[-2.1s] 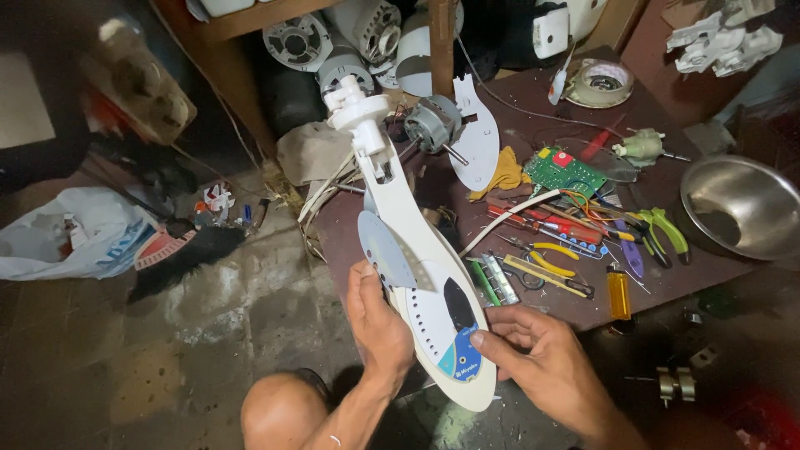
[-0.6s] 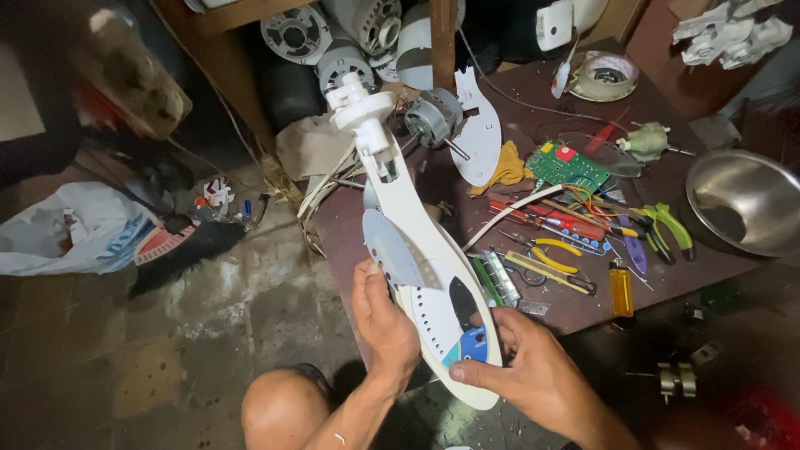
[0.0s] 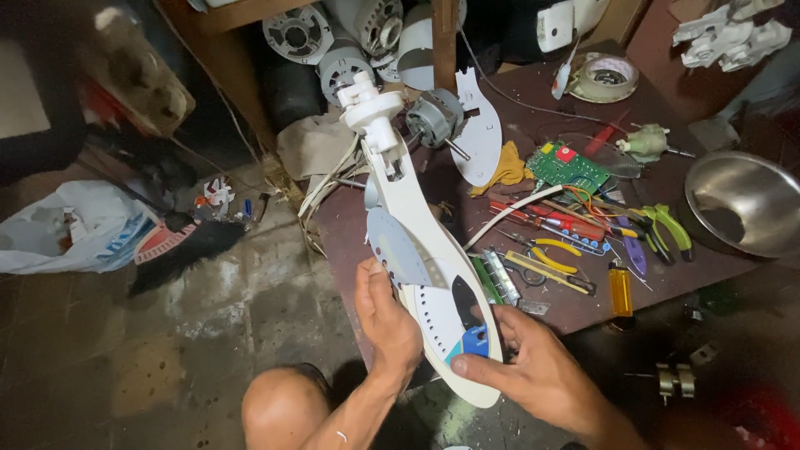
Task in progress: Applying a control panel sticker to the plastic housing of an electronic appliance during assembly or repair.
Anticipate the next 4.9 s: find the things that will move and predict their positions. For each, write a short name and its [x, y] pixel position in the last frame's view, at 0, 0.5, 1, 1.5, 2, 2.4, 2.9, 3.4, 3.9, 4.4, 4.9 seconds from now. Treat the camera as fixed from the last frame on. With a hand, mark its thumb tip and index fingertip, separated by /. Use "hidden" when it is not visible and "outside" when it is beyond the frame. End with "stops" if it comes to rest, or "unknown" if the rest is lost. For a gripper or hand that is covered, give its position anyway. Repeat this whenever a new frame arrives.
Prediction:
white plastic fan housing: [429, 260] [427, 256] [424, 257] [478, 267] [507, 296] [490, 292] [466, 279] [474, 280] [477, 283] [508, 303] [461, 293]
blue and teal oval control panel sticker: [396, 249] [393, 246] [387, 246] [472, 280] [521, 319] [495, 293] [467, 278] [504, 304] [525, 303] [547, 332] [453, 257]
left hand: [374, 271]/[393, 282] [371, 267]/[393, 273] [366, 267]/[389, 282] [435, 289]/[446, 299] [481, 310]/[489, 320] [457, 293]/[469, 308] [432, 281]/[445, 293] [416, 275]/[436, 268] [440, 282]/[447, 267] [505, 325]/[505, 336] [421, 276]/[429, 278]
right hand: [457, 364]/[461, 325] [450, 378]/[460, 324] [463, 360]/[457, 316] [550, 292]/[542, 272] [554, 274]/[549, 263] [539, 312]/[555, 322] [507, 341]/[500, 336] [554, 327]/[564, 317] [578, 287]/[573, 275] [540, 303]/[532, 287] [514, 307]/[512, 287]

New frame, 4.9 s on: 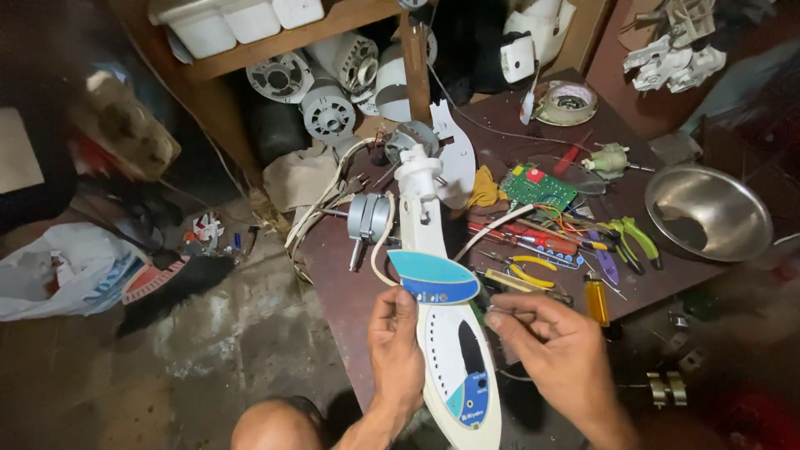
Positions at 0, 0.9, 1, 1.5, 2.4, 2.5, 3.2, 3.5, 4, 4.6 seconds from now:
white plastic fan housing: [444, 312] [470, 310] stops
blue and teal oval control panel sticker: [434, 278] [475, 369] [469, 374] [466, 380] stops
left hand: [404, 298]/[413, 299] [421, 297]/[444, 300] [422, 298]/[446, 302] [428, 302]/[446, 302] [458, 340]/[443, 296] [460, 342]/[443, 298] [466, 350]/[444, 296] stops
right hand: [493, 322]/[491, 304] [513, 334]/[502, 324] [504, 340]/[489, 327] [494, 342]/[481, 331] [489, 336]/[478, 330] [490, 336]/[479, 330] [486, 337]/[475, 333] stops

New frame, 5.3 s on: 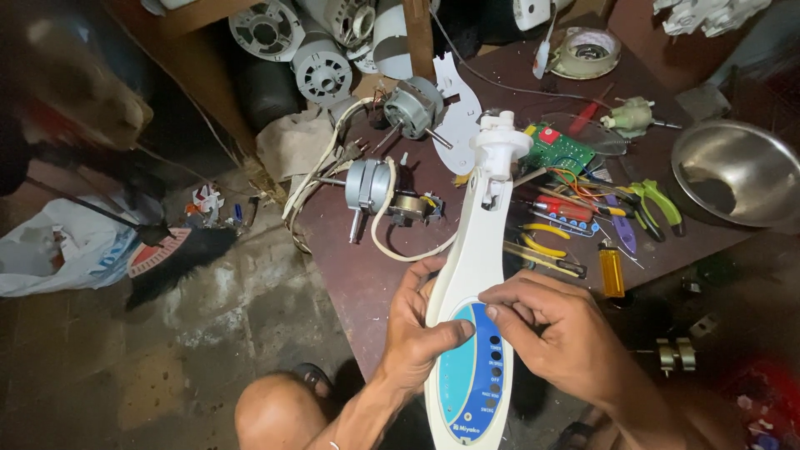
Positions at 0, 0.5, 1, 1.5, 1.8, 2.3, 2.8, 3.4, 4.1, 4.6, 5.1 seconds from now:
white plastic fan housing: [474, 285] [473, 283] [474, 282] [475, 279] [468, 277] [455, 271] [453, 271] [453, 270] [451, 267] [460, 270] [441, 263]
blue and teal oval control panel sticker: [471, 357] [472, 356] [472, 353] [473, 352] [467, 347] [458, 335] [458, 333] [460, 330] [464, 330] [474, 334] [456, 324]
left hand: [471, 327]/[447, 266] [470, 326]/[446, 265] [471, 323]/[447, 263] [467, 320]/[446, 262] [460, 314]/[440, 261] [445, 300]/[426, 254] [444, 299]/[425, 256] [448, 303]/[423, 253] [439, 283]/[420, 252] [411, 288]/[428, 259] [390, 273]/[410, 254]
right hand: [495, 310]/[481, 310] [493, 310]/[480, 303] [492, 307]/[477, 296] [488, 304]/[482, 291] [483, 300]/[481, 283] [463, 344]/[488, 259] [464, 334]/[481, 265] [461, 342]/[484, 262] [462, 310]/[483, 262] [466, 295]/[499, 279] [472, 304]/[486, 261]

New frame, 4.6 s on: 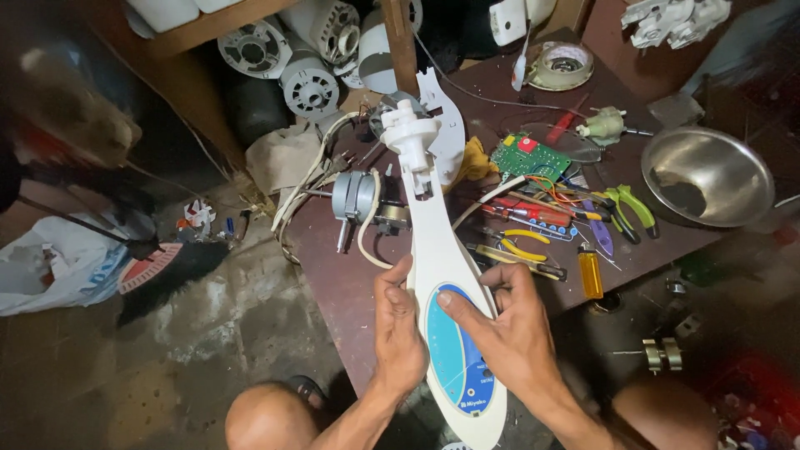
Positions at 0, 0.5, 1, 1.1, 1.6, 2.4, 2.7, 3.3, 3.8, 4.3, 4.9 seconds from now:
white plastic fan housing: [441, 275] [423, 269] [407, 249] [405, 253] [398, 269] [384, 265] [379, 263] [373, 258] [367, 257] [369, 257] [380, 232]
blue and teal oval control panel sticker: [456, 337] [439, 328] [440, 313] [445, 313] [433, 322] [417, 321] [412, 317] [407, 312] [402, 309] [403, 310] [418, 283]
left hand: [394, 293]/[412, 266] [374, 280]/[395, 261] [435, 311]/[395, 245] [434, 314]/[400, 258] [422, 301]/[387, 266] [414, 290]/[374, 265] [408, 284]/[371, 265] [399, 280]/[361, 265] [393, 279]/[357, 264] [396, 279]/[357, 265] [445, 333]/[367, 230]
right hand: [447, 299]/[479, 283] [453, 308]/[467, 266] [452, 324]/[461, 265] [456, 316]/[463, 259] [443, 315]/[452, 266] [447, 328]/[445, 265] [436, 341]/[441, 267] [427, 347]/[429, 298] [425, 356]/[421, 307] [422, 349]/[422, 308] [450, 314]/[445, 277]

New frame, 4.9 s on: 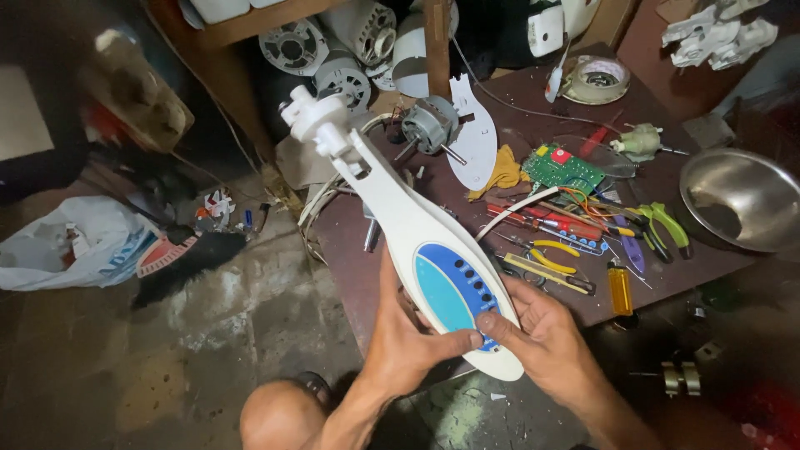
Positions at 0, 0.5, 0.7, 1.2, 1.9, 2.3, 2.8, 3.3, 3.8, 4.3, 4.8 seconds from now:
white plastic fan housing: [416, 233] [413, 232] [417, 227] [420, 225] [420, 225] [424, 222] [419, 230] [417, 254] [403, 270] [377, 268] [381, 273]
left hand: [483, 338]/[404, 229] [477, 338]/[416, 228] [464, 333]/[399, 222] [439, 303]/[391, 228] [456, 332]/[395, 225] [442, 325]/[395, 225] [454, 331]/[421, 235] [442, 319]/[433, 318] [448, 335]/[435, 310] [428, 308]/[415, 307] [438, 321]/[429, 314]
right hand: [481, 319]/[475, 283] [478, 343]/[470, 291] [483, 344]/[476, 288] [481, 345]/[475, 287] [479, 349]/[480, 283] [482, 348]/[478, 286] [473, 355]/[496, 289] [493, 376]/[474, 344] [472, 350]/[462, 342] [444, 386]/[463, 358] [497, 348]/[498, 330]

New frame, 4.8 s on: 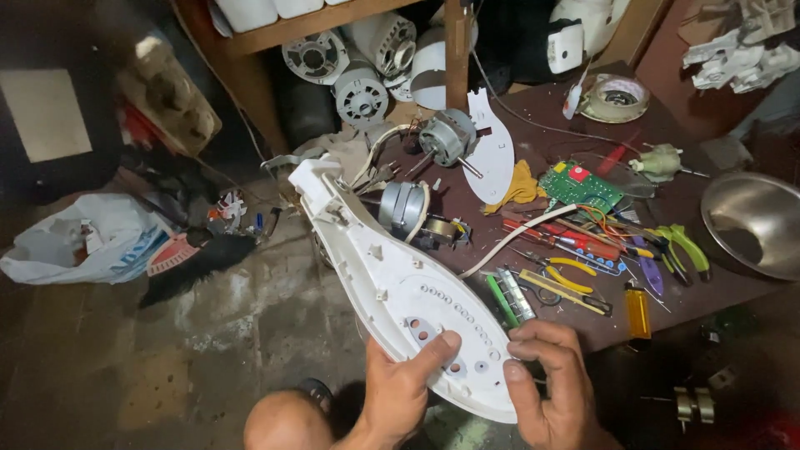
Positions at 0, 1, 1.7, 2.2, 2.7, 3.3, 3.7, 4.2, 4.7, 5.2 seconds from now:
white plastic fan housing: [398, 285] [414, 281] [434, 287] [429, 293] [422, 294] [401, 295] [417, 279] [442, 270] [444, 267] [456, 260]
left hand: [454, 337]/[444, 329] [452, 336]/[446, 325] [467, 356]/[457, 324] [462, 351]/[455, 318] [450, 346]/[437, 320] [427, 343]/[413, 314] [452, 329]/[443, 306] [411, 303]/[437, 357] [428, 319]/[455, 320] [480, 374]/[472, 308]
right hand: [514, 367]/[515, 348] [510, 363]/[512, 350] [523, 344]/[516, 318] [508, 338]/[493, 322] [494, 332]/[477, 321] [575, 288]/[577, 266] [511, 323]/[501, 313] [523, 329]/[513, 352] [523, 328]/[505, 346] [526, 326]/[499, 332]

